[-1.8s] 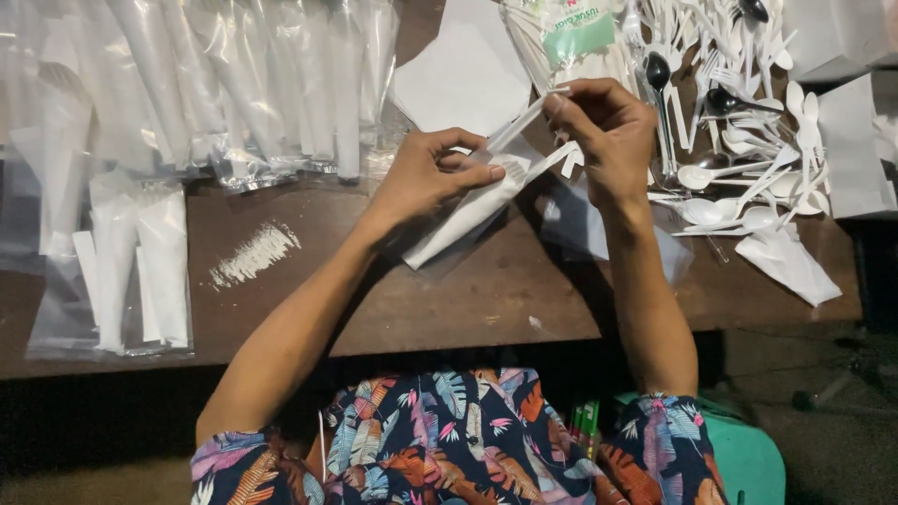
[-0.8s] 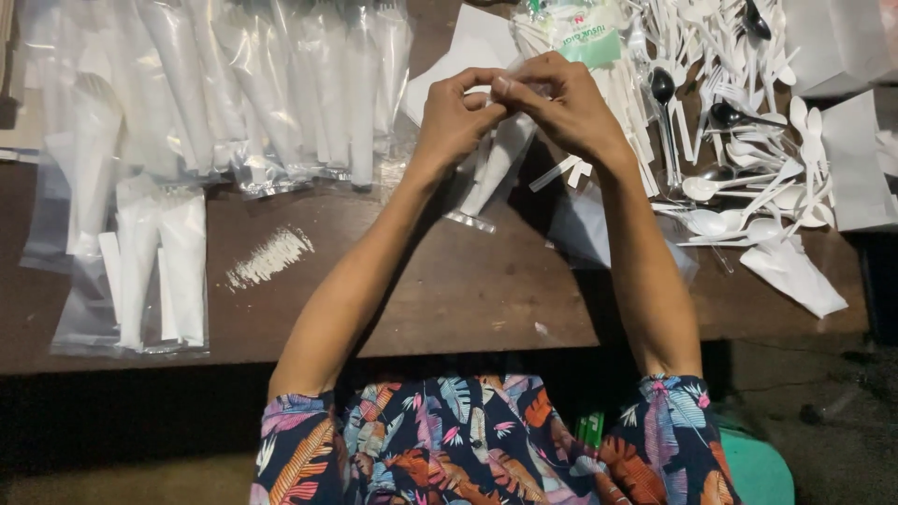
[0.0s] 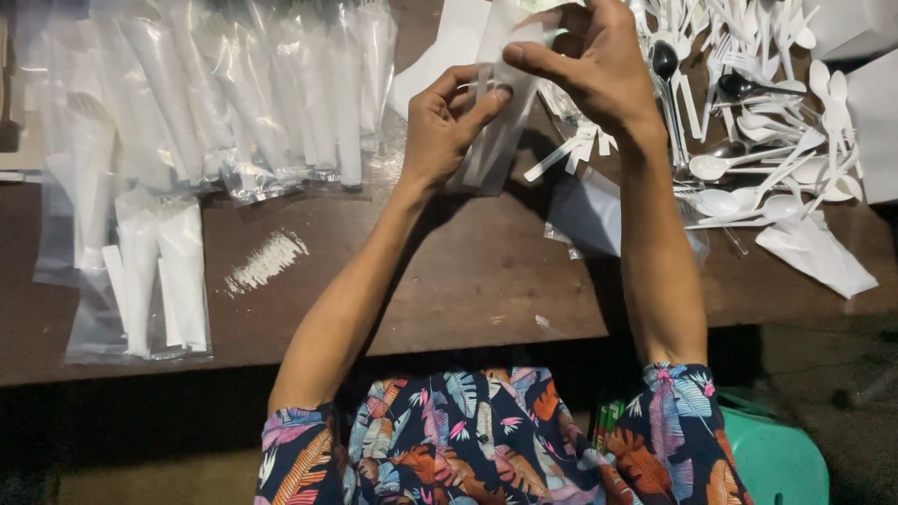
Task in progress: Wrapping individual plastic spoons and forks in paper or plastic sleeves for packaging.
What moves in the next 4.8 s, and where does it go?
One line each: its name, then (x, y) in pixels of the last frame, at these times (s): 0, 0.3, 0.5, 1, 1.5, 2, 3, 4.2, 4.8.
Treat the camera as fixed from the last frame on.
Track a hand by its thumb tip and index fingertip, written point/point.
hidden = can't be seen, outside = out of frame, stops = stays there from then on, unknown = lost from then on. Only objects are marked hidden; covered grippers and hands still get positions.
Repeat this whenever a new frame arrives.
clear sleeve with napkin-wrapped cutlery: (505, 101) (520, 83) (499, 87) (421, 72) stops
white paper napkin: (446, 53) (446, 53) (446, 53) (446, 53) (446, 53) (507, 77) (546, 216) (483, 252) (483, 252)
left hand: (507, 98)/(500, 77) (514, 106)/(518, 92) (502, 97)/(508, 98) (456, 103)/(434, 49) (461, 162)/(457, 136) (463, 123)/(461, 118) (428, 63)/(454, 48) (527, 159)/(519, 133) (643, 30)/outside
right hand: (508, 49)/outside (510, 37)/(535, 16) (516, 8)/outside (416, 8)/outside (498, 140)/(484, 123) (513, 127)/(507, 87) (584, 199)/(592, 166) (626, 161)/(632, 131) (680, 19)/(707, 9)

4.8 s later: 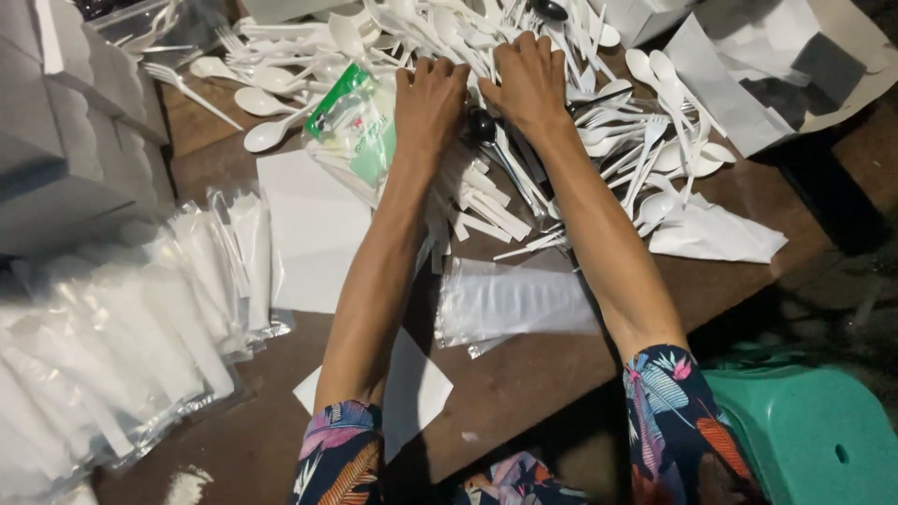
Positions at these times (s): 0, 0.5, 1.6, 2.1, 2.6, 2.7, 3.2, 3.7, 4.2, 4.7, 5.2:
white paper napkin: (400, 390) (400, 390) (400, 390) (400, 390) (400, 390) (400, 390) (389, 354) (382, 359) (385, 364) (364, 377) (364, 377)
white plastic spoon: hidden hidden (329, 141) (247, 273) (321, 366) (324, 380) (354, 381) (357, 382) (366, 391) (347, 364) (363, 355)
white plastic fork: hidden hidden (376, 157) (266, 278) (330, 368) (333, 381) (364, 383) (372, 374) (376, 380) (339, 359) (369, 355)
left hand: (453, 106)/(461, 69) (475, 42)/(449, 43) (349, 143)/(320, 157) (228, 286)/(242, 271) (293, 367)/(283, 339) (303, 384)/(299, 361) (317, 371)/(316, 353) (315, 360)/(302, 363) (328, 391)/(344, 370) (314, 378)/(323, 349) (336, 371)/(335, 355)
right hand: (479, 83)/(500, 62) (499, 72)/(501, 65) (384, 194)/(379, 169) (294, 307)/(289, 272) (359, 381)/(348, 359) (361, 393)/(355, 370) (385, 314)/(387, 305) (382, 315)/(372, 289) (385, 315)/(374, 293) (382, 370)/(391, 362) (382, 344)/(387, 324)

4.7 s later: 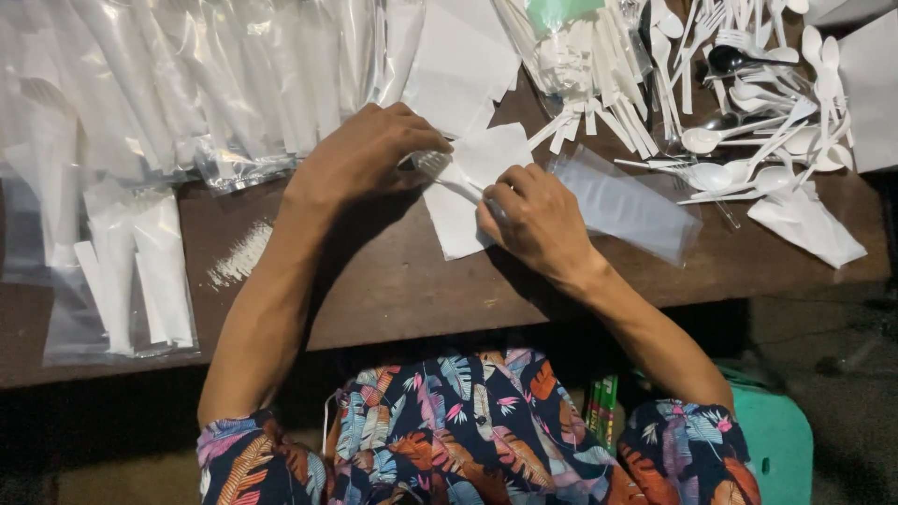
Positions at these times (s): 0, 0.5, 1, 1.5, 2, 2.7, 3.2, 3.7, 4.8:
white paper napkin: (474, 194) (474, 194) (486, 194) (470, 202) (469, 206) (476, 205) (478, 168) (489, 105) (478, 104)
white plastic spoon: (455, 184) (470, 183) (476, 183) hidden hidden hidden (461, 121) (482, 40) (482, 35)
white plastic fork: (449, 175) (476, 185) (486, 188) (465, 175) (444, 162) (456, 142) (465, 126) (484, 44) (484, 39)
left hand: (420, 183)/(441, 159) (439, 187)/(443, 173) (440, 188)/(451, 169) (437, 190)/(445, 172) (468, 191)/(459, 158) (470, 194)/(465, 169) (494, 165)/(475, 57) (510, 46)/(503, 34) (508, 35)/(500, 19)
right hand: (482, 203)/(492, 200) (500, 175)/(507, 160) (513, 146)/(516, 139) (489, 221)/(482, 195) (493, 217)/(483, 199) (490, 201)/(497, 189) (501, 170)/(494, 164) (508, 112)/(501, 107) (507, 123)/(501, 109)

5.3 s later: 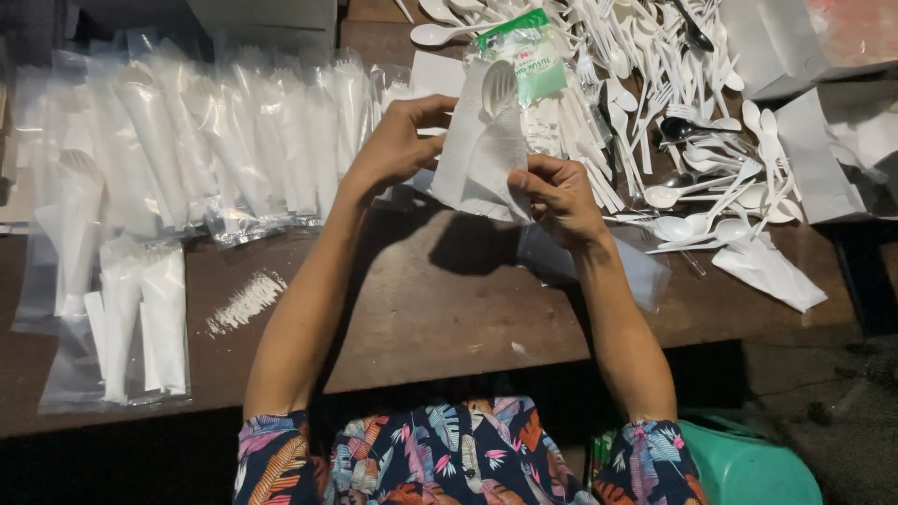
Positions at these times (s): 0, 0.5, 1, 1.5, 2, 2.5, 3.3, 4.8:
white paper napkin: (481, 154) (489, 155) (487, 156) (499, 173) (498, 177) (524, 133) (499, 136) (512, 153)
left hand: (468, 130)/(476, 106) (492, 174)/(498, 141) (483, 167)/(484, 61) (495, 166)/(492, 149) (492, 164)/(484, 143) (468, 139)/(483, 96) (517, 162)/(514, 119) (520, 146)/(510, 121)
right hand: (510, 174)/(508, 172) (504, 174)/(500, 168) (515, 176)/(510, 168) (500, 191)/(486, 193) (499, 194)/(491, 173) (543, 171)/(529, 152) (509, 172)/(514, 160) (533, 164)/(536, 144)

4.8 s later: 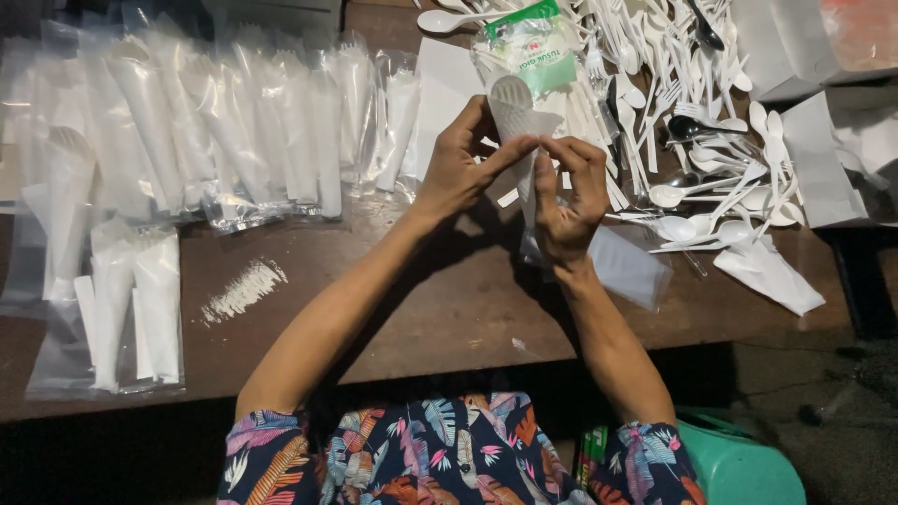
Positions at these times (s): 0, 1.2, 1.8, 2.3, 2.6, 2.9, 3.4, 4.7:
white paper napkin: (522, 147) (503, 166) (471, 172) (440, 234) (456, 215) (429, 227) stops
clear plastic sleeve: (610, 264) (610, 264) (610, 264) (610, 264) (610, 264) (587, 246) (600, 177) (471, 139)
left hand: (530, 140)/(521, 114) (520, 158)/(518, 113) (484, 152)/(482, 104) (467, 229)/(458, 175) (457, 222)/(455, 182) (549, 231)/(556, 216) (571, 177)/(579, 144) (473, 160)/(469, 110)
right hand: (543, 159)/(546, 139) (495, 182)/(491, 161) (500, 196)/(487, 174) (470, 215)/(477, 194) (482, 205)/(496, 169) (581, 235)/(582, 212) (606, 206)/(616, 168) (506, 146)/(506, 122)

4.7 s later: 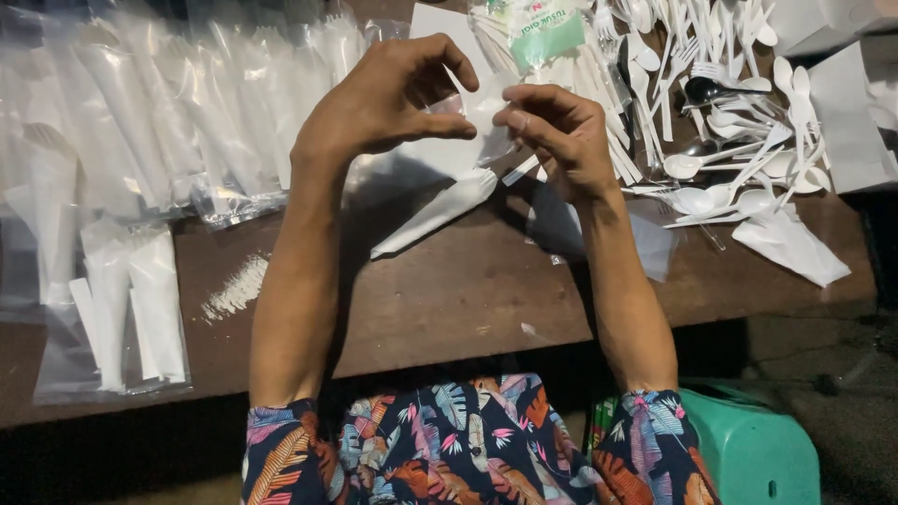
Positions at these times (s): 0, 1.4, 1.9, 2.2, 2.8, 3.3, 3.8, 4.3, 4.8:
white paper napkin: (438, 212) (425, 225) (528, 183) (599, 133) (567, 173) (552, 175) (532, 165) (511, 157) (526, 127)
clear plastic sleeve: (470, 123) (349, 147) (344, 150) (372, 153) (379, 173) (419, 200) (397, 194) (417, 197) (422, 167)
left hand: (474, 144)/(468, 88) (435, 107)/(426, 101) (434, 116)/(423, 107) (450, 131)/(439, 120) (471, 151)/(455, 132) (496, 191)/(499, 148) (485, 169)/(490, 163) (509, 181)/(513, 161) (509, 143)/(507, 110)
right hand: (509, 125)/(509, 98) (462, 223)/(453, 206) (567, 197)/(557, 172) (640, 153)/(643, 117) (614, 191)/(601, 160) (582, 188)/(570, 157) (559, 183)/(568, 145) (542, 165)/(532, 168) (584, 111)/(595, 84)

